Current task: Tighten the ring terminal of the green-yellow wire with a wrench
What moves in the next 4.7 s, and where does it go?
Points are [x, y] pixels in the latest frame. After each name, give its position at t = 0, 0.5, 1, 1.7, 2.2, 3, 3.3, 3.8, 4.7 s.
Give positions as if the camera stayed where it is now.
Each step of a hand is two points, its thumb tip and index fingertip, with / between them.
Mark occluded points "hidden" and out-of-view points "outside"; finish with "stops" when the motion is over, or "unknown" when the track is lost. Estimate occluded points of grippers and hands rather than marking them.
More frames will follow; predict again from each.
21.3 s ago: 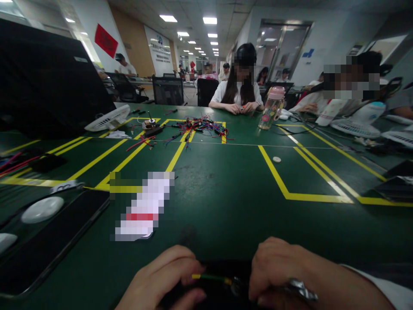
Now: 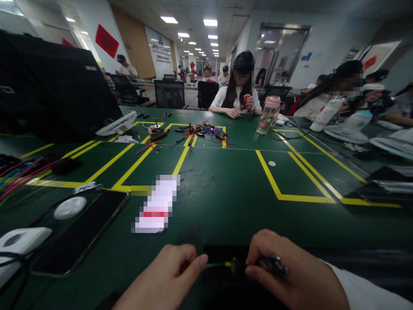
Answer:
left hand: [208, 253]/[197, 279] [207, 257]/[197, 279] [207, 255]/[196, 280] [209, 261]/[199, 281] stops
right hand: [254, 268]/[254, 271] [254, 268]/[255, 272] [254, 274]/[254, 274] [257, 271]/[260, 271] [256, 271]/[254, 270] [256, 272]/[257, 272] [255, 272]/[253, 270] [260, 270]/[266, 272] [254, 267]/[257, 271]

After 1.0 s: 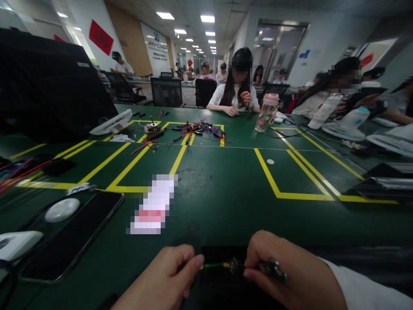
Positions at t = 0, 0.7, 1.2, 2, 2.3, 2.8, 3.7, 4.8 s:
silver metal wrench: [261, 267] [266, 268] [260, 264] [264, 272] [261, 267] [270, 268] [263, 268] [263, 279]
left hand: [205, 256]/[194, 282] [207, 262]/[196, 283] stops
right hand: [253, 275]/[252, 275] [256, 271]/[259, 271] [255, 272]/[252, 271] [255, 272]/[256, 272] [253, 272]/[251, 271] [259, 271]/[265, 273] [253, 268]/[256, 272] [263, 285]/[257, 286]

